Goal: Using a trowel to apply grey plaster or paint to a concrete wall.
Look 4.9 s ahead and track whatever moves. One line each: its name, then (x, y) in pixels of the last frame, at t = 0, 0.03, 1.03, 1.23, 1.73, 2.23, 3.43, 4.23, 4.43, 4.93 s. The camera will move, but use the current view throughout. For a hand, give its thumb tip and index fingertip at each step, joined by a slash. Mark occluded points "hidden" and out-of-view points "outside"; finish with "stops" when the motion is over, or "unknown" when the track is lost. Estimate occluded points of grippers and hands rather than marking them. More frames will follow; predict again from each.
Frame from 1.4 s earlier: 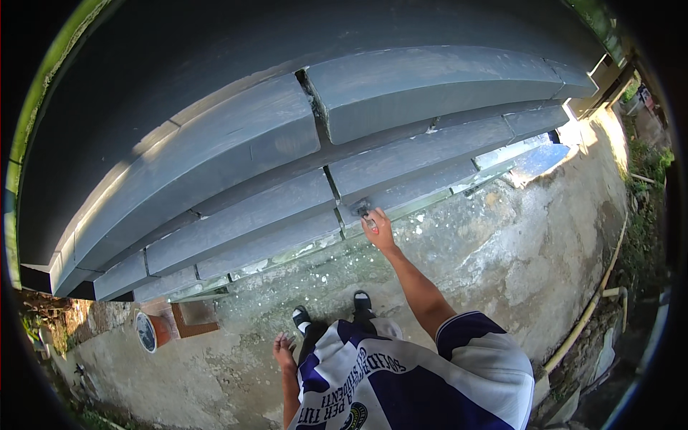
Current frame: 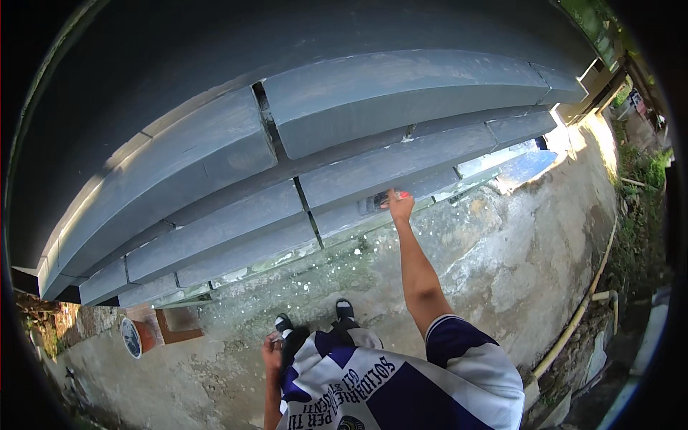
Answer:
paint brush with grey bristles: (382, 200) (382, 197) (398, 196) (389, 197) (399, 199) (391, 213) (385, 200) (370, 206) (363, 207) (382, 201)
right hand: (389, 188)/(387, 195) (389, 187)/(388, 194) (401, 205)/(408, 197) (391, 210)/(392, 198) (402, 203)/(393, 209) (398, 218)/(398, 222) (379, 209)/(381, 210) (380, 211)/(380, 216) (376, 209)/(377, 215) (382, 210)/(382, 214)

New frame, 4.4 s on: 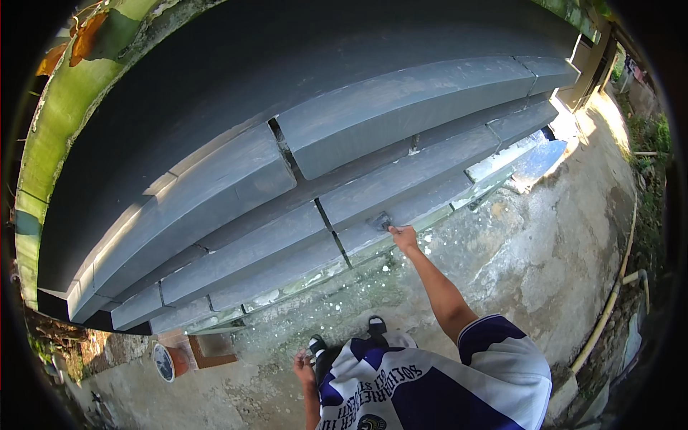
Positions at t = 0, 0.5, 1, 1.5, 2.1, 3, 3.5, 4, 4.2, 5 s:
paint brush with grey bristles: (384, 224) (400, 216) (380, 245) (419, 271) (371, 244) (372, 245) (342, 245) (344, 239) (382, 223) (356, 234)
left hand: (307, 357)/(304, 351) (312, 365)/(310, 359) (308, 366)/(305, 360) (317, 377)/(315, 372) (328, 352)/(325, 348) (307, 333)/(306, 328) (299, 338)/(298, 332) (296, 348)/(294, 343) (295, 348)/(293, 343) (307, 339)/(304, 334)
right hand: (396, 224)/(398, 230) (401, 225)/(402, 228) (389, 250)/(392, 253) (425, 284)/(427, 277) (382, 259)/(381, 247) (372, 262)/(374, 250) (357, 257)/(355, 244) (351, 250)/(348, 242) (379, 236)/(379, 228) (357, 247)/(358, 234)

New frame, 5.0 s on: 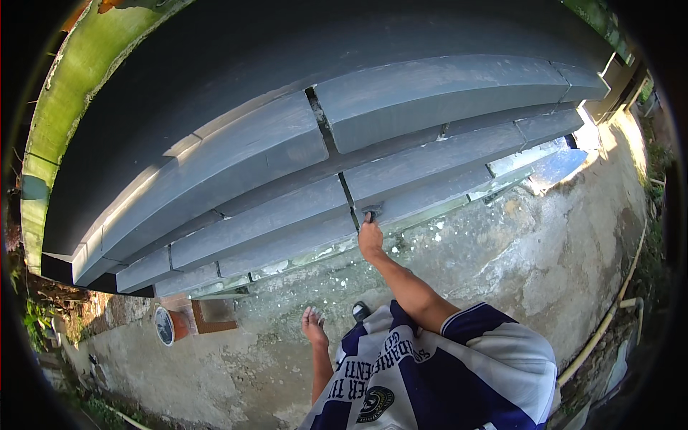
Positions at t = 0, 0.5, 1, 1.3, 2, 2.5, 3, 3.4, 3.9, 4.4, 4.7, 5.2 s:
paint brush with grey bristles: (371, 214) (444, 185) (453, 186) (422, 198) (462, 197) (459, 190) (459, 197) (457, 193) (475, 232) (489, 205) (479, 172) (469, 183)
left hand: (312, 315)/(310, 309) (311, 318)/(309, 313) (326, 301)/(325, 297) (334, 301)/(331, 295) (327, 306)/(325, 301) (339, 297)/(336, 290) (357, 296)/(355, 293) (359, 313)/(356, 309) (406, 331)/(403, 326) (427, 337)/(425, 332) (427, 341)/(423, 338) (431, 303)/(428, 299)
right hand: (370, 227)/(372, 214) (441, 192)/(441, 196) (450, 196)/(454, 193) (426, 205)/(431, 199) (463, 208)/(467, 202) (465, 202)/(464, 192) (470, 204)/(469, 196) (467, 203)/(468, 197) (485, 235)/(485, 246) (496, 203)/(497, 204) (484, 182)/(482, 175) (481, 197)/(474, 187)

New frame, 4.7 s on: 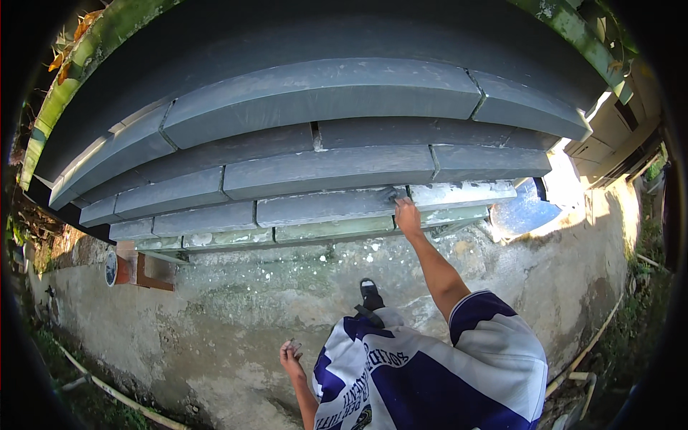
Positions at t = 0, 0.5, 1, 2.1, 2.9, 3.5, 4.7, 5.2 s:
paint brush with grey bristles: (394, 197) (384, 207) (383, 198) (373, 207) (373, 211) (363, 204) (409, 261) (412, 232)
left hand: (291, 347)/(290, 343) (302, 311)/(302, 307) (277, 301)/(278, 296) (274, 313)/(274, 308) (291, 316)/(291, 311) (286, 322)/(286, 317) (278, 302)/(279, 297) (290, 300)/(290, 297)
right hand: (397, 208)/(397, 201) (393, 224)/(390, 213) (384, 213)/(385, 202) (380, 228)/(376, 212) (379, 231)/(375, 213) (365, 223)/(362, 207) (410, 267)/(411, 261) (417, 241)/(416, 229)

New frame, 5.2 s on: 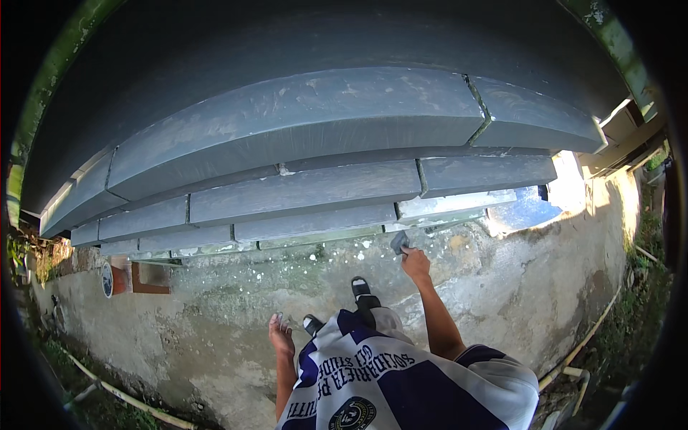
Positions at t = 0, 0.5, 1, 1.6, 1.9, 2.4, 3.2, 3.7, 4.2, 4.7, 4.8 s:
paint brush with grey bristles: (401, 244) (402, 215) (404, 211) (371, 223) (368, 222) (385, 215) (374, 212) (360, 215) (389, 212) (362, 213) (357, 212)
left hand: (275, 319)/(276, 313) (275, 322)/(276, 315) (269, 328)/(271, 321) (269, 326)/(271, 320) (271, 324)/(273, 318) (265, 327)/(267, 322) (267, 333)/(268, 327) (268, 339)/(269, 334) (268, 347)/(268, 341) (261, 343)/(259, 336) (258, 343)/(254, 338)
right hand: (406, 254)/(405, 241) (404, 234)/(409, 227) (404, 228)/(409, 221) (384, 240)/(386, 229) (376, 244)/(378, 231) (377, 239)/(381, 227) (384, 229)/(379, 217) (366, 228)/(368, 217) (393, 226)/(400, 216) (358, 224)/(362, 219) (347, 218)/(351, 220)

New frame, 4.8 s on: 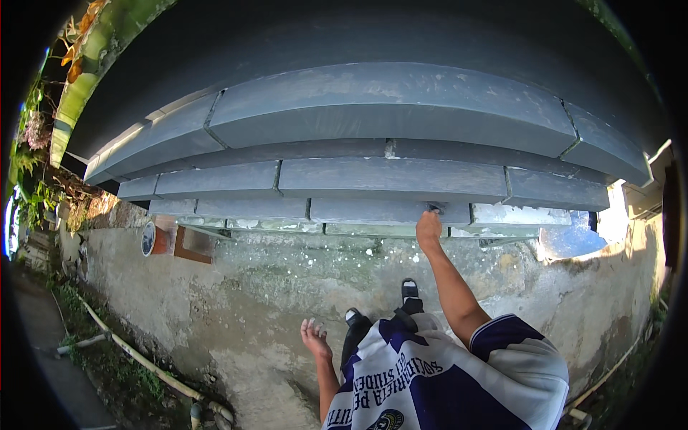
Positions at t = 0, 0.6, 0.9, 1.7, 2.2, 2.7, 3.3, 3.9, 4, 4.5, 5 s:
paint brush with grey bristles: (434, 210) (315, 201) (345, 198) (475, 212) (451, 212) (453, 213) (466, 216) (426, 214) (463, 217) (369, 213) (453, 213)
left hand: (310, 324)/(306, 319) (289, 355)/(293, 349) (280, 348)/(284, 343) (302, 312)/(308, 306) (321, 302)/(327, 298) (315, 307)/(320, 302) (285, 321)/(289, 315) (285, 323)/(289, 318) (288, 318)/(292, 313) (299, 319)/(302, 314) (305, 351)/(309, 346)
right hand: (425, 214)/(427, 217) (328, 211)/(326, 203) (361, 211)/(358, 201) (479, 220)/(481, 217) (449, 219)/(443, 220) (445, 216)/(437, 217) (454, 218)/(448, 219) (424, 221)/(413, 230) (453, 219)/(444, 226) (370, 219)/(375, 227) (447, 214)/(436, 221)

